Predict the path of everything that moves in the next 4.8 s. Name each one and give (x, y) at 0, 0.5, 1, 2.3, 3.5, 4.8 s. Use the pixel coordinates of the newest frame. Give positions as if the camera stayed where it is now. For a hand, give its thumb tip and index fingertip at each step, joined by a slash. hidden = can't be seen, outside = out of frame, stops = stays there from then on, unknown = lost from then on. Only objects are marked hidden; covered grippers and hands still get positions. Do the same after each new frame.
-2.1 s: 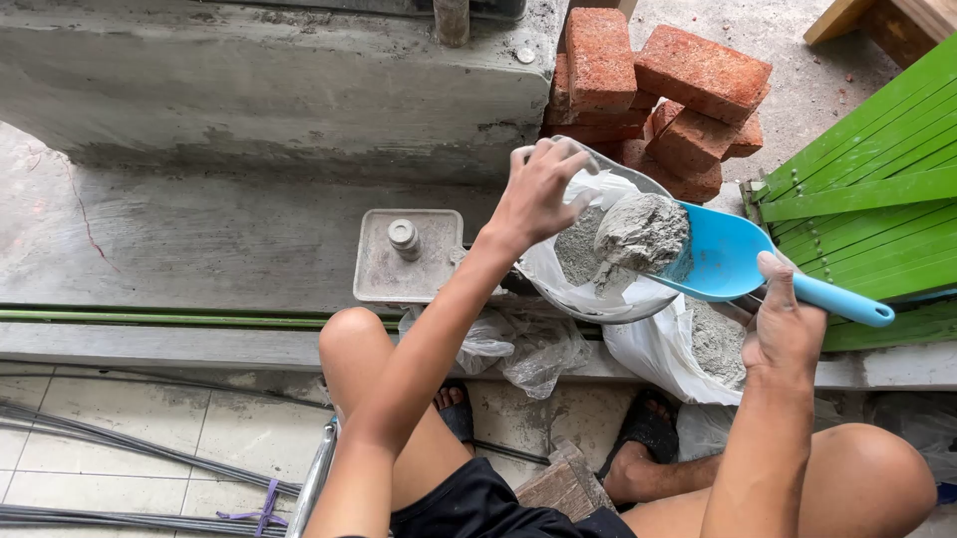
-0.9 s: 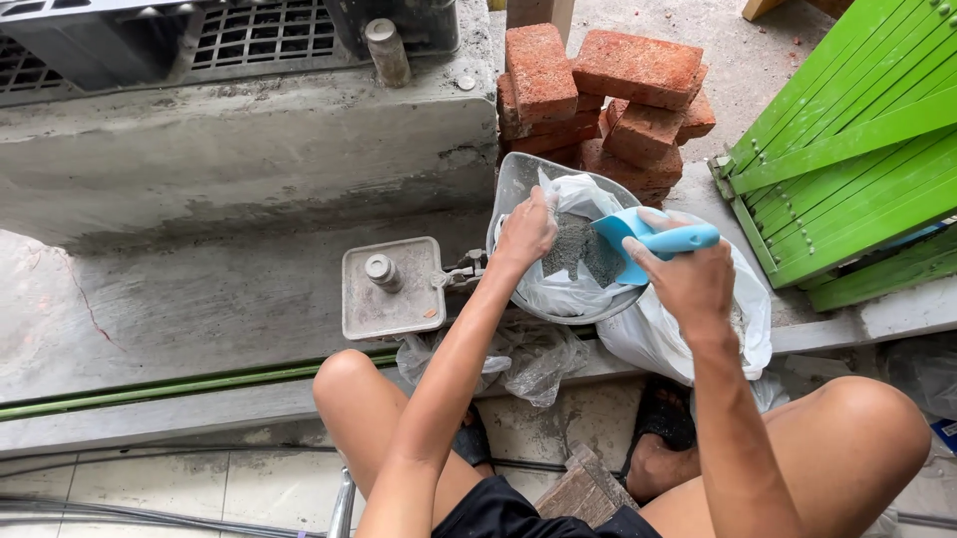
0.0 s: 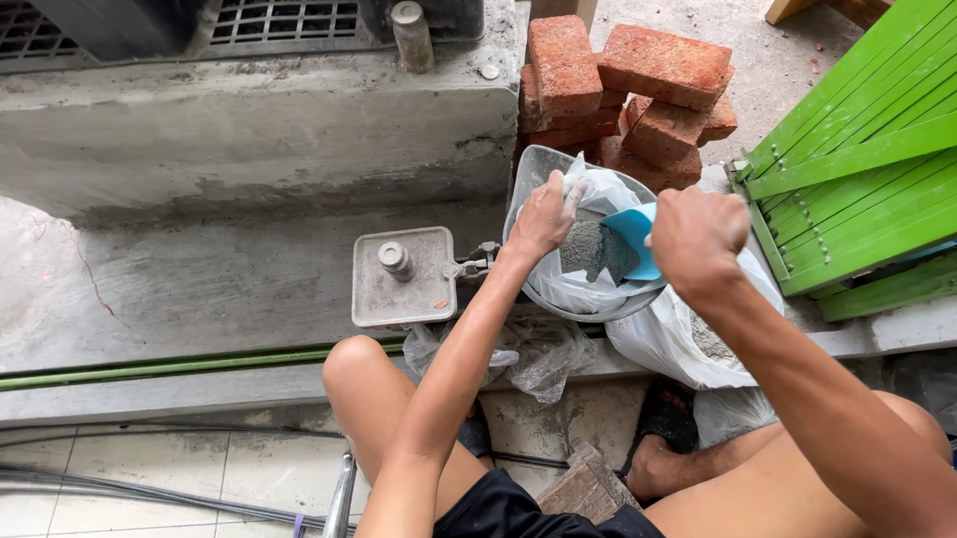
blue plastic scoop: (636, 239) (629, 206) (597, 215) (595, 222) (644, 244) (625, 260)
left hand: (583, 187)/(565, 197) (556, 176)/(550, 184) (567, 174)/(563, 189) (547, 207)/(548, 203) (561, 227)/(549, 218) (579, 217)/(569, 217)
right hand: (682, 226)/(679, 237) (677, 219)/(669, 233) (631, 228)/(634, 240) (630, 229)/(633, 236) (686, 224)/(684, 232) (644, 252)/(663, 268)

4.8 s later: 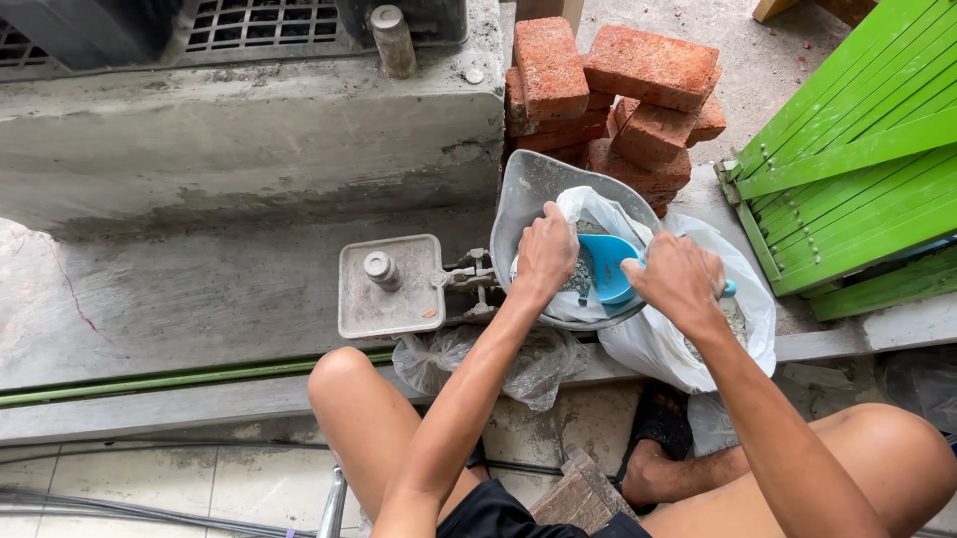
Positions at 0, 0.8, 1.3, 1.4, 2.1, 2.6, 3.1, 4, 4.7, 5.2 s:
blue plastic scoop: (613, 269) (619, 266) (626, 267) (627, 264) (636, 258) (650, 248) (666, 242) (670, 241) (685, 241) (696, 242)
white plastic bag of cement: (585, 257) (583, 254) (575, 252) (575, 251) (566, 253) (567, 252) (577, 256) (575, 257) (555, 246) (560, 248)
left hand: (566, 225)/(556, 225) (552, 213)/(534, 209) (535, 215)/(520, 214) (536, 216)/(521, 215) (528, 218)/(506, 200) (535, 220)/(511, 197) (539, 221)/(544, 208) (516, 218)/(521, 180) (588, 297)/(595, 301) (588, 295)/(589, 304)
right hand: (632, 261)/(651, 277) (644, 267)/(653, 283) (652, 269)/(659, 292) (654, 269)/(661, 292) (664, 264)/(677, 293) (679, 257)/(689, 289) (704, 259)/(721, 283) (704, 252)/(704, 280) (724, 259)/(732, 295) (737, 265)/(742, 293)

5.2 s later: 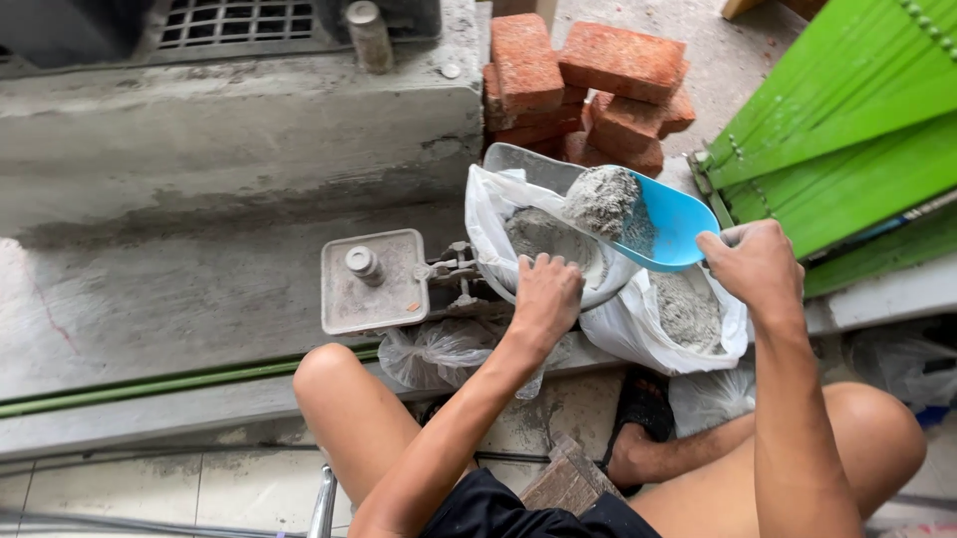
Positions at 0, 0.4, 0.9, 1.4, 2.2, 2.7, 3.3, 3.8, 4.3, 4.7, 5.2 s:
blue plastic scoop: (667, 224) (689, 239) (783, 301) (736, 325) (760, 284) (770, 276) (598, 235) (563, 227) (576, 225) (565, 231) (578, 223)
white plastic bag of cement: (540, 236) (536, 242) (536, 242) (536, 242) (536, 242) (543, 242) (543, 249) (552, 254) stops
left hand: (567, 279)/(568, 289) (630, 305)/(628, 294) (653, 366)/(664, 349) (660, 351)/(663, 350) (666, 285)/(670, 267) (589, 275)/(590, 278) (491, 225)/(463, 188) (510, 221)/(498, 215) (512, 229)/(492, 223) (517, 233)/(509, 229) (514, 228)/(504, 225)
right hand: (706, 244)/(712, 271) (721, 260)/(724, 289) (807, 330)/(800, 354) (738, 341)/(767, 353) (816, 303)/(799, 313) (838, 299)/(814, 310) (655, 262)/(651, 238) (611, 220)/(604, 216) (630, 222)/(626, 220) (610, 221)/(605, 214) (635, 214)/(631, 211)

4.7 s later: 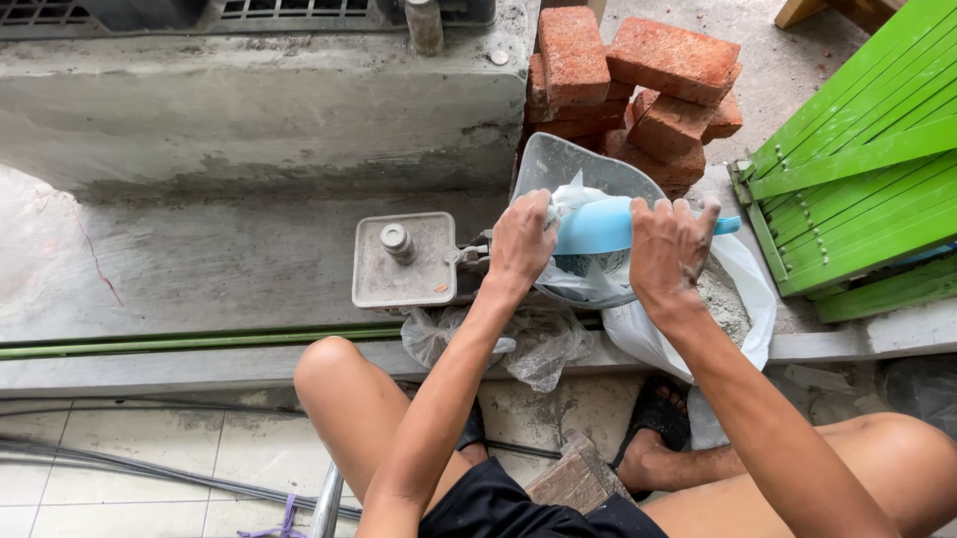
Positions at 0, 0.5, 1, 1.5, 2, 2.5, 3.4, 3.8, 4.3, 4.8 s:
blue plastic scoop: (600, 226) (615, 218) (609, 228) (645, 229) (634, 232) (623, 250) (609, 264) (621, 262) (638, 247) (661, 238)
left hand: (551, 223)/(544, 218) (549, 218)/(539, 214) (556, 214)/(548, 213) (551, 236)/(535, 202) (562, 250)/(553, 212) (554, 242)/(535, 208) (572, 267)/(546, 224) (575, 243)/(562, 226) (551, 231)/(548, 206) (515, 246)/(525, 225)
right hand: (648, 219)/(643, 211) (674, 213)/(670, 209) (657, 225)/(654, 226) (706, 237)/(696, 241) (689, 234)/(678, 247) (655, 246)/(669, 246) (623, 270)/(648, 280) (642, 266)/(660, 287) (664, 266)/(679, 291) (697, 258)/(717, 283)

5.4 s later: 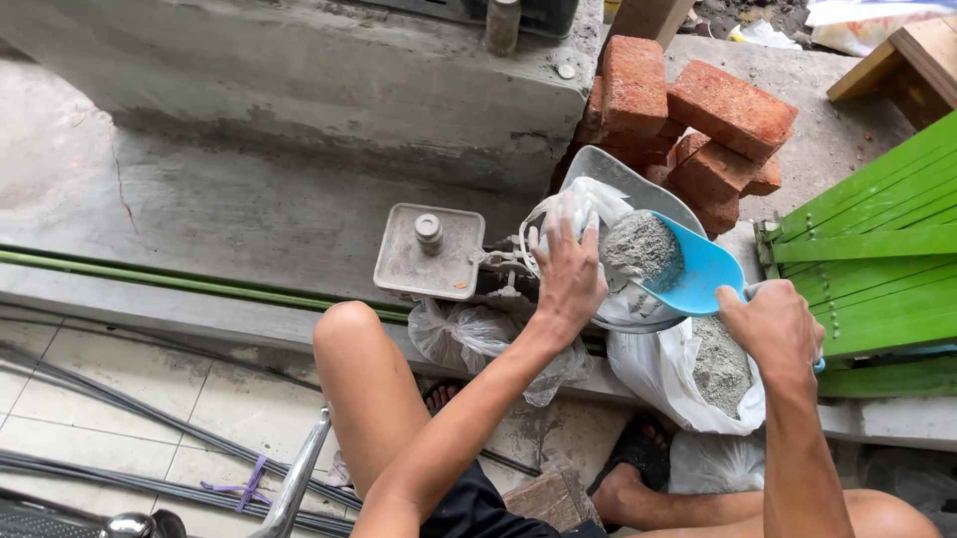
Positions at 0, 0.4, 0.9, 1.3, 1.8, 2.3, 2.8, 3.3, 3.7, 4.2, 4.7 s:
blue plastic scoop: (697, 269) (697, 264) (706, 269) (705, 271) (729, 287) (723, 292) (713, 288) (706, 280) (712, 281) stops
left hand: (580, 268)/(591, 213) (570, 265)/(581, 226) (565, 266)/(576, 227) (550, 254)/(570, 217) (597, 224)/(601, 231) (614, 203)/(629, 198) (608, 225)/(621, 205) (620, 208)/(646, 195) (628, 190)/(641, 187) (613, 209)/(607, 191) (610, 195)/(608, 195)
right hand: (726, 296)/(743, 329) (727, 298)/(746, 327) (737, 302)/(748, 338) (736, 303)/(756, 331) (768, 319)/(796, 351) (761, 319)/(782, 351) (749, 315)/(763, 340) (739, 300)/(756, 325) (748, 307)/(768, 334) (747, 309)/(755, 323) (748, 312)/(752, 327)

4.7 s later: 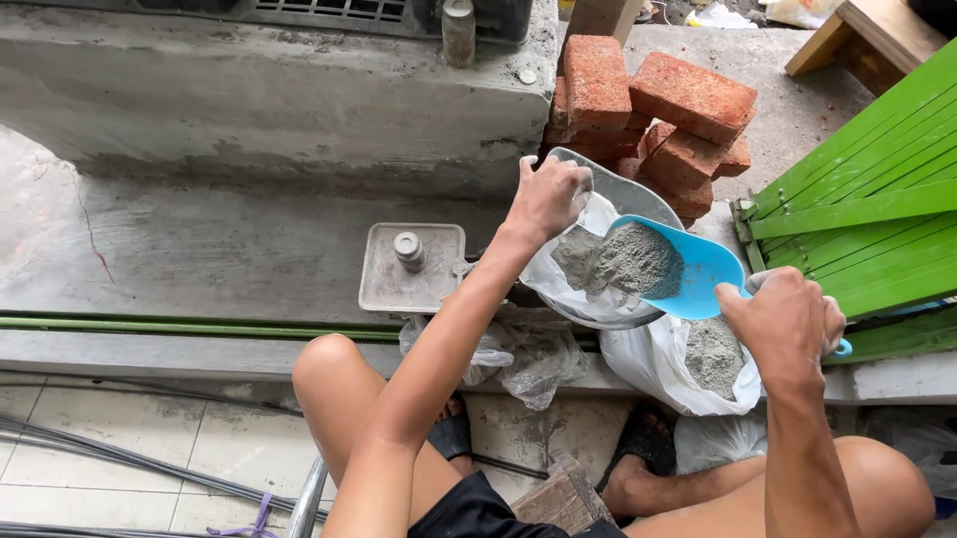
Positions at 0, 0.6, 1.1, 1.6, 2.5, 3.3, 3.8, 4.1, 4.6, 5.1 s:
blue plastic scoop: (695, 273) (694, 275) (695, 273) (694, 272) (704, 272) (670, 269) (675, 269) (668, 273) (634, 271) (617, 273)
left hand: (585, 193)/(583, 194) (578, 193)/(578, 197) (573, 200)/(580, 200) (579, 200)/(583, 202) (585, 196)/(584, 200) (578, 205)/(569, 201) (575, 207)/(570, 193) (572, 206)/(570, 190) (558, 205)/(555, 190) (562, 206)/(560, 192)
right hand: (730, 296)/(736, 310) (731, 297)/(738, 322) (732, 296)/(735, 312) (732, 297)/(736, 304) (748, 302)/(760, 324) (698, 280)/(717, 296) (704, 283)/(728, 303) (700, 286)/(724, 301) (658, 283)/(677, 286) (644, 278)/(654, 292)

